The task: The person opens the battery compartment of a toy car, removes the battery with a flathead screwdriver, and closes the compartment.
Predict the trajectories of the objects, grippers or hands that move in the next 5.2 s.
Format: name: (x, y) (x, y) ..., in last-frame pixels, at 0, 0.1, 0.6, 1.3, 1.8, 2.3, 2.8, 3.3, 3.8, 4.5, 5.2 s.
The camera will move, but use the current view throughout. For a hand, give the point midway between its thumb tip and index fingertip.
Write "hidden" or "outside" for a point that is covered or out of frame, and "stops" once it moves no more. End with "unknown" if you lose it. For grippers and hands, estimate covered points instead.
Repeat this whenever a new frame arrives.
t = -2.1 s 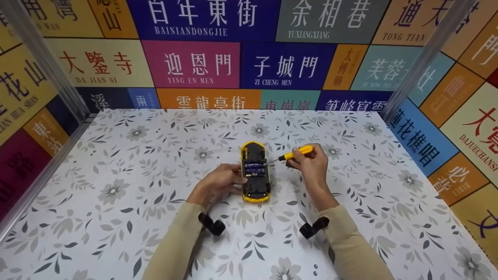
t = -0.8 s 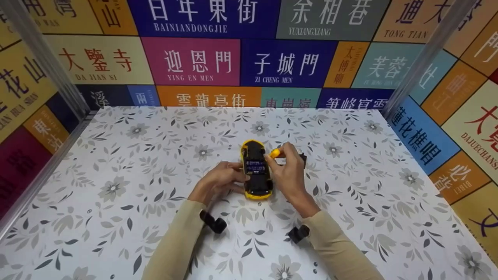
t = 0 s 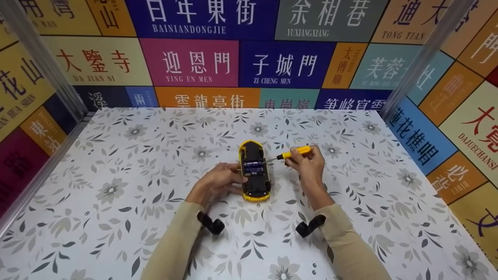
yellow-handled flathead screwdriver: (291, 154) (292, 154) (292, 155) (293, 154) (301, 145) (290, 151) (287, 151) (285, 154) (284, 156) (297, 156) (284, 158)
right hand: (299, 146) (300, 146) (302, 146) (301, 146) (308, 137) (298, 141) (294, 142) (290, 145) (290, 147) (307, 145) (289, 149)

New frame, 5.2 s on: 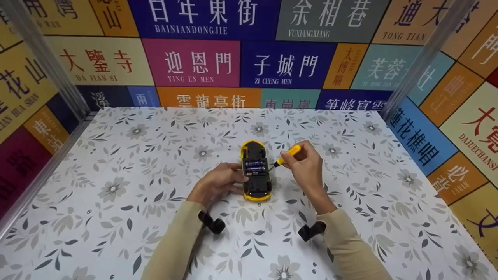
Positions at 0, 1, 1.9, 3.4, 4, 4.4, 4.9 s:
yellow-handled flathead screwdriver: (285, 158) (292, 158) (292, 159) (334, 154) (336, 160) (335, 165) (335, 167)
right hand: (290, 149) (299, 148) (298, 150) (345, 139) (346, 148) (343, 153) (342, 156)

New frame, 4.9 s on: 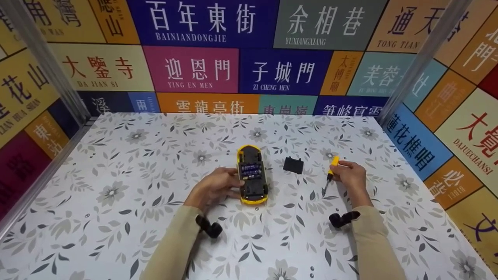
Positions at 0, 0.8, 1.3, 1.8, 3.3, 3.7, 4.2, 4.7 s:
yellow toy car: (251, 175) (252, 175) (252, 175) (254, 176) (260, 175) (265, 180) (268, 177) (276, 160)
purple AA battery: (251, 167) (251, 167) (251, 167) (254, 168) (262, 167) (269, 172) (274, 170) (282, 155)
purple AA battery: (251, 172) (251, 172) (251, 172) (254, 173) (261, 171) (267, 177) (271, 174) (278, 158)
left hand: (249, 175) (249, 174) (248, 173) (250, 172) (255, 170) (260, 174) (261, 170) (254, 157)
right hand: (339, 160) (339, 160) (343, 151) (341, 154) (297, 151) (291, 152) (295, 151) (309, 144)

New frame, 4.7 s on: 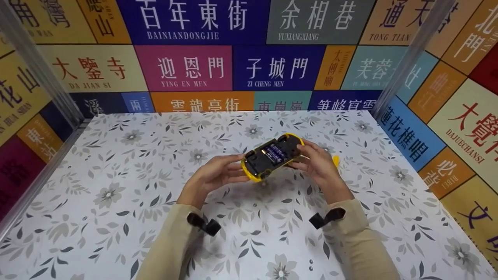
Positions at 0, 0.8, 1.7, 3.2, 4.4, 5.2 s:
yellow toy car: (272, 156) (265, 150) (264, 154) (261, 162) stops
purple AA battery: (279, 151) (268, 146) (269, 151) (268, 160) stops
purple AA battery: (275, 154) (263, 147) (264, 152) (264, 160) stops
left hand: (251, 154) (243, 149) (241, 148) (242, 152) stops
right hand: (305, 139) (298, 138) (290, 140) (276, 154) stops

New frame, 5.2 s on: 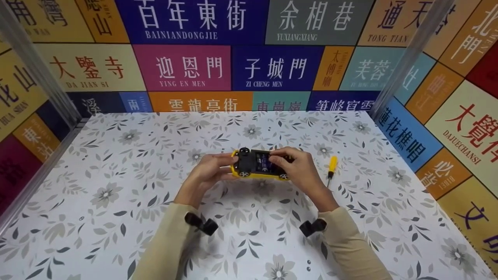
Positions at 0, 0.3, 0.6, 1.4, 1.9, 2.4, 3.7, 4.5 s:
yellow toy car: (262, 163) (262, 164) (261, 164) (255, 155) (253, 154) (252, 153) (253, 155) (254, 157)
purple AA battery: (268, 162) (268, 163) (270, 163) (298, 148) (309, 153) (302, 163) (301, 169) (300, 170)
purple AA battery: (264, 162) (263, 163) (264, 162) (254, 153) (252, 152) (251, 151) (252, 153) (254, 157)
left hand: (243, 154) (242, 155) (242, 154) (232, 149) stops
right hand: (275, 152) (275, 154) (274, 152) (300, 135) (311, 142) (305, 154) (306, 155) (285, 142)

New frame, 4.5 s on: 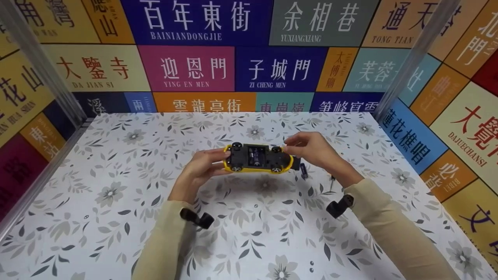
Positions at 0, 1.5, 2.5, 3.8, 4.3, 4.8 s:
yellow toy car: (258, 158) (254, 157) (254, 156) (254, 153) (250, 152) (248, 151)
purple AA battery: (257, 157) (255, 156) (257, 158) (303, 148) (314, 152) (314, 161)
left hand: (235, 149) (235, 149) (233, 147) (230, 145) (227, 144) (225, 144)
right hand: (289, 143) (258, 152) (259, 160) (306, 141) (318, 143) (316, 151)

